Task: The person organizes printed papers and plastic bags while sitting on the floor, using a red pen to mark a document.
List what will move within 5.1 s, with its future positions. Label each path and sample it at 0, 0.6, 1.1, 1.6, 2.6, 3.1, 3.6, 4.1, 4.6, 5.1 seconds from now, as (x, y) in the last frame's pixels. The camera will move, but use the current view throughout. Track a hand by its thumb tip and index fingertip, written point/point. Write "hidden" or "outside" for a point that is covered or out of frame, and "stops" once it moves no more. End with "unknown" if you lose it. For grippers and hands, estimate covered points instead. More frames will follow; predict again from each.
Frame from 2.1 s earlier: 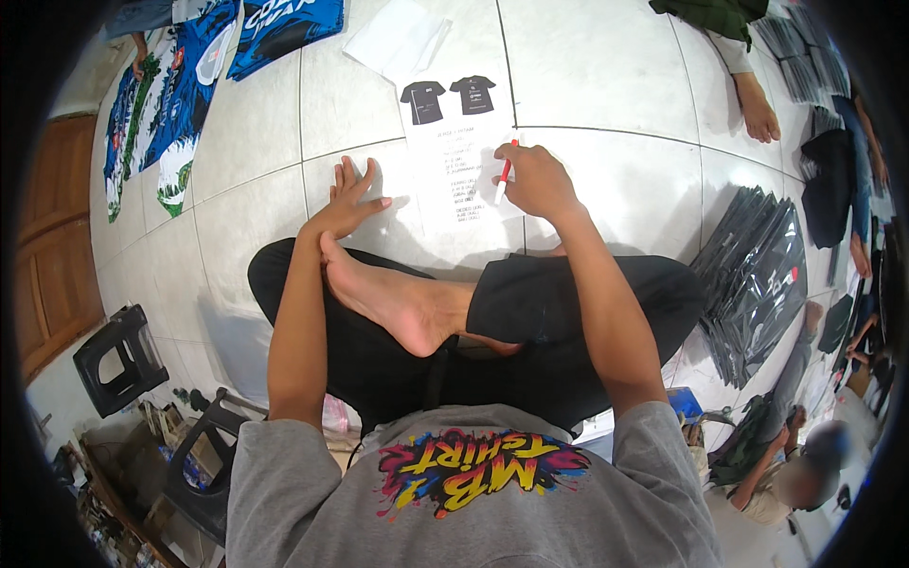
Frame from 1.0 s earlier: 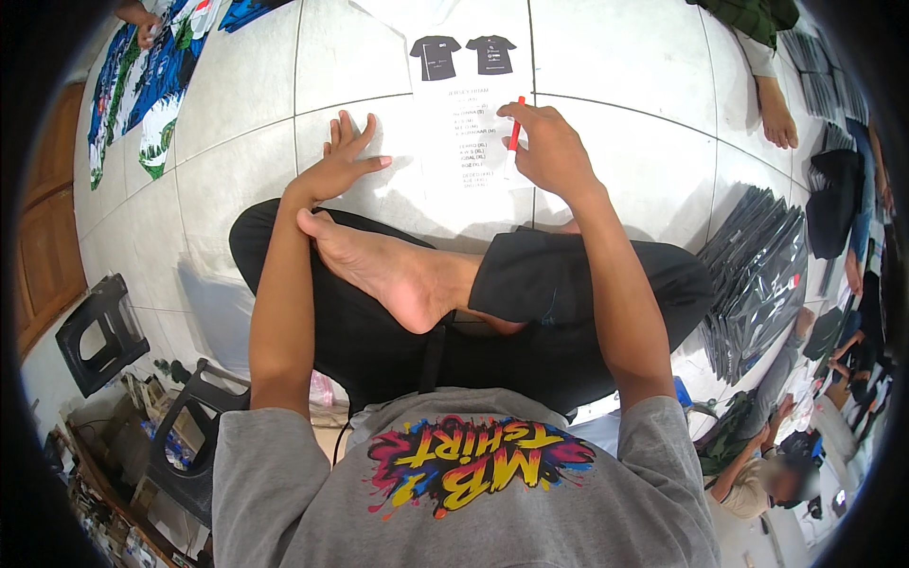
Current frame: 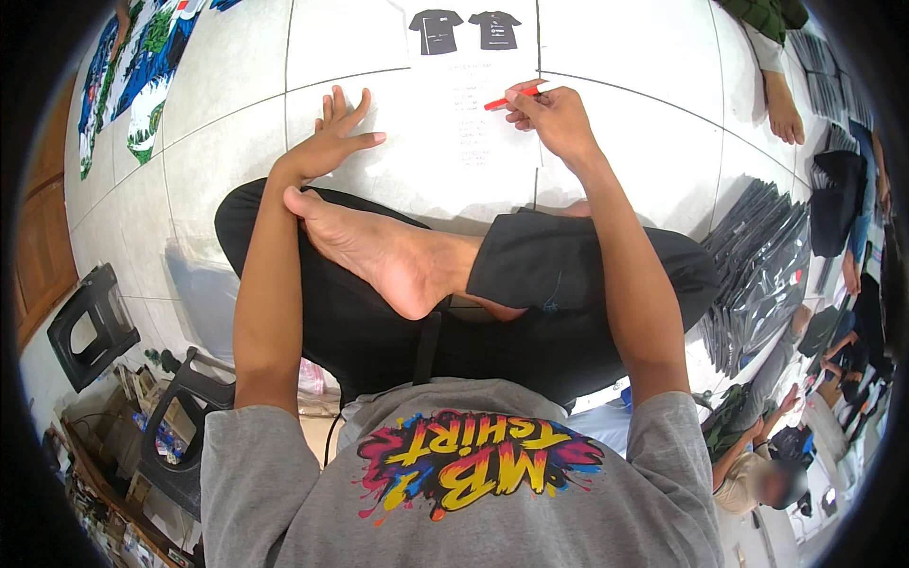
red and white pen: (516, 97) (519, 91) (521, 93) (520, 94) (513, 122) (551, 110) (500, 132) (441, 163) (466, 158) (469, 158)
printed sheet with black T-shirt designs: (472, 91) (472, 91) (472, 91) (472, 91) (472, 91) (472, 91) (443, 81) (450, 74) stops
right hand: (510, 94)/(509, 105) (510, 93)/(508, 95) (510, 95)/(508, 97) (507, 98)/(505, 98) (501, 126)/(508, 136) (524, 114)/(543, 125) (485, 103)/(480, 85) (455, 166)/(446, 137) (477, 166)/(477, 153) (475, 164)/(477, 142)

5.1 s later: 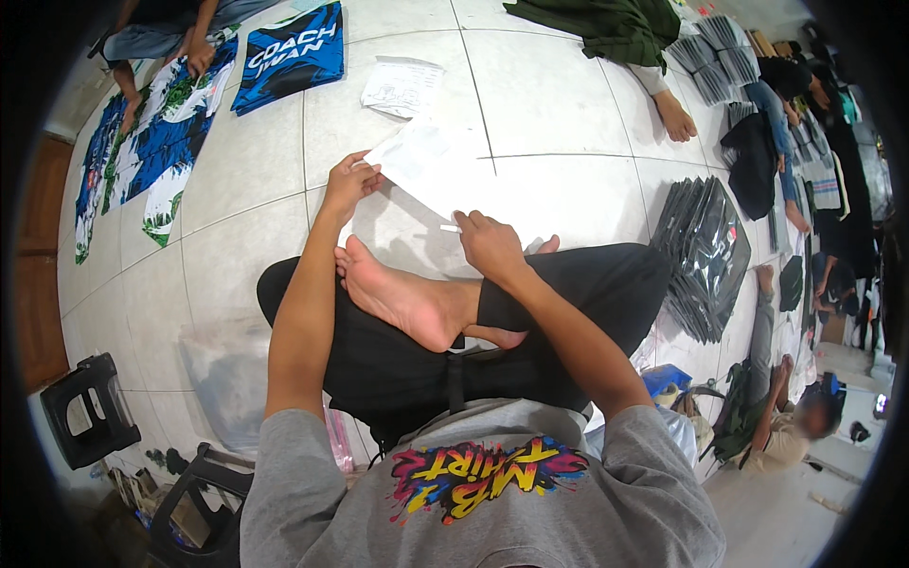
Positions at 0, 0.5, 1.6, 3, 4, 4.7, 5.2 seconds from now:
red and white pen: (457, 229) (552, 208) (528, 188) (530, 185) (540, 197) (513, 182) hidden
printed sheet with black T-shirt designs: (433, 168) (486, 165) (469, 174) (480, 204) (479, 177) (478, 171) (463, 173)
small white handwritten form: (402, 87) (363, 131) (403, 95) (469, 155) (413, 93) stops
left hand: (374, 159)/(373, 150) (378, 139)/(386, 130) (397, 99)/(384, 93) (437, 197)/(443, 191) (381, 143)/(355, 131) (450, 221)/(459, 158) (440, 212)/(442, 154)
right hand: (463, 232)/(461, 215) (547, 172)/(542, 176) (518, 199)/(524, 203) (516, 198)/(525, 201) (522, 193)/(527, 196) (513, 192)/(515, 189) (505, 187)/(507, 183)

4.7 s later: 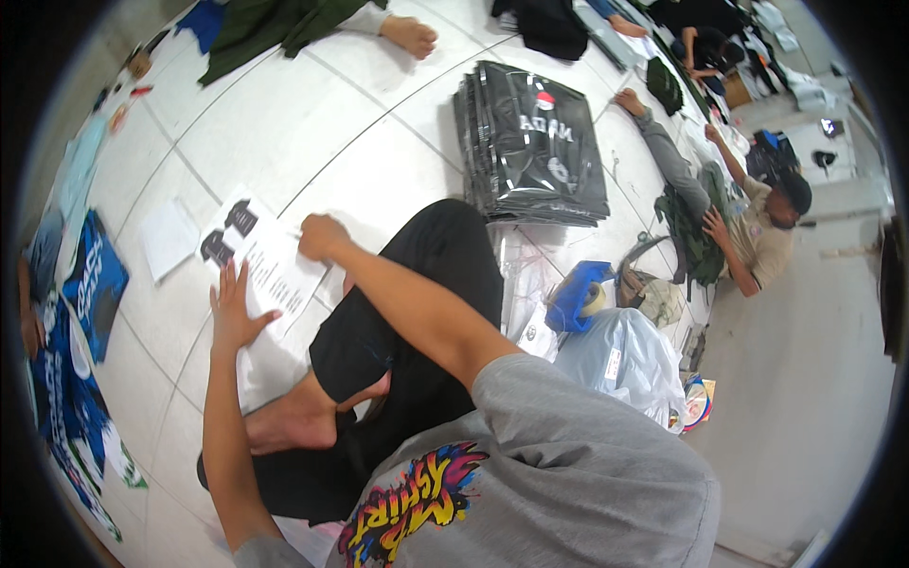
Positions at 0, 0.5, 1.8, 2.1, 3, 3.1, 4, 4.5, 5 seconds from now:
red and white pen: (301, 236) hidden (288, 221) (284, 235) (294, 249) (295, 251) (283, 224) (280, 217) (287, 228)
right hand: (306, 245)/(309, 238) (301, 243)/(304, 234) (279, 231)/(292, 240) (273, 224)/(285, 237) (286, 245)/(296, 246) (286, 246)/(296, 246) (280, 224)/(283, 224) (279, 215)/(280, 214) (283, 221)/(288, 228)

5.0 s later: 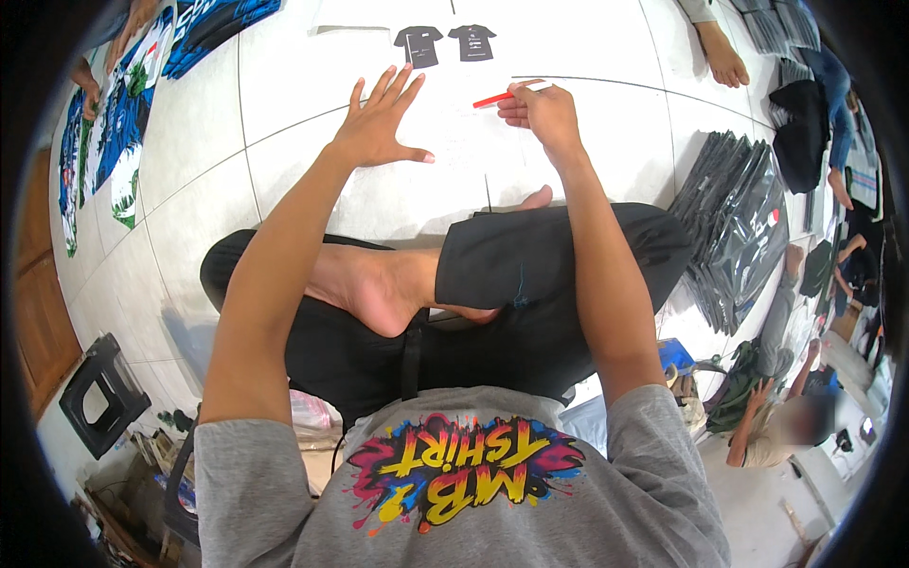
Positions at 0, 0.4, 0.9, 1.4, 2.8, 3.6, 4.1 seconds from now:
printed sheet with black T-shirt designs: (452, 97) (452, 97) (452, 97) (452, 97) (452, 97) (452, 97) (443, 133)
small white handwritten form: (354, 16) (354, 16) (354, 16) outside (433, 77) (433, 77) (438, 65)
left hand: (427, 162)/(417, 77) (427, 166)/(415, 78) (421, 117)/(400, 61) (327, 4)/(327, 14) (431, 127)/(415, 73) (429, 132)/(414, 67) (408, 115)/(404, 101)

